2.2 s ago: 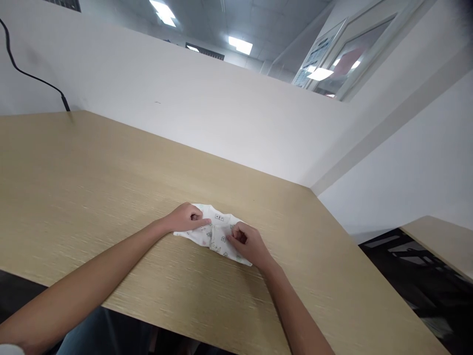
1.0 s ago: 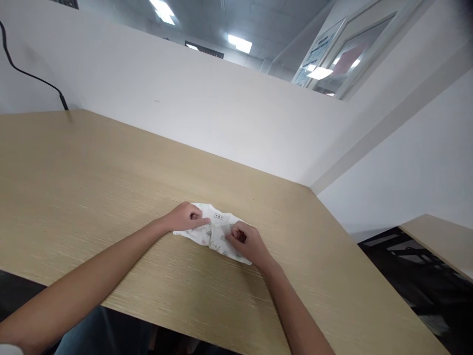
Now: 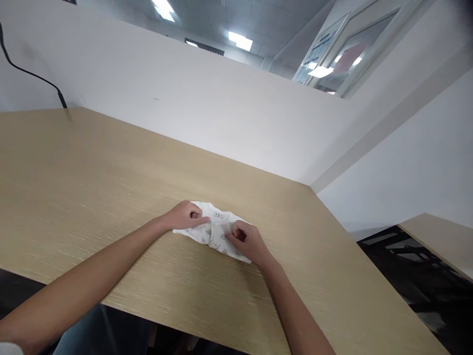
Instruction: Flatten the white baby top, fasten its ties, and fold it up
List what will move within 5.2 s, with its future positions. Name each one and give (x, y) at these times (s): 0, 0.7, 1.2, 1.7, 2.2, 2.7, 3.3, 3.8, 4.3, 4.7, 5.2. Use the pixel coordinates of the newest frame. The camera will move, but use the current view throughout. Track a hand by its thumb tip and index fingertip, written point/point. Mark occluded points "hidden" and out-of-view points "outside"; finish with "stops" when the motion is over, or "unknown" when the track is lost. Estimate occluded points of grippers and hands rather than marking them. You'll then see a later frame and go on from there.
left hand: (210, 220)/(190, 218) (210, 220)/(190, 218) (210, 220)/(190, 218) (210, 220)/(190, 219) (210, 220)/(190, 219) (210, 220)/(190, 219) (210, 220)/(190, 219) (210, 220)/(190, 219) (208, 224)/(191, 221) (208, 227)/(199, 223) (208, 227)/(199, 223)
right hand: (229, 234)/(238, 238) (230, 234)/(239, 237) (230, 234)/(238, 237) (230, 233)/(240, 237) (230, 234)/(240, 238) (230, 233)/(239, 237) (230, 233)/(239, 237) (229, 234)/(239, 237) (228, 232)/(228, 231) (228, 233)/(224, 221) (227, 234)/(223, 227)

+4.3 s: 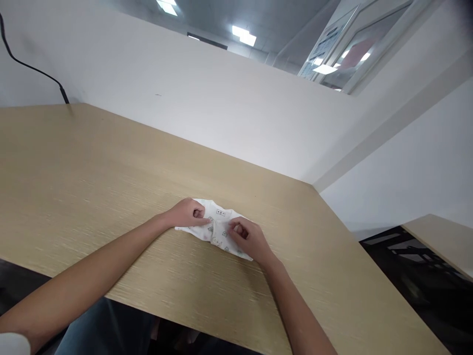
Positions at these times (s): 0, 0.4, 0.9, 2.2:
left hand: (210, 221)/(193, 218) (209, 224)/(201, 220) (210, 224)/(201, 220) (216, 240)/(219, 229)
right hand: (230, 229)/(230, 228) (230, 230)/(226, 219) (229, 231)/(225, 224) (222, 253)/(223, 236)

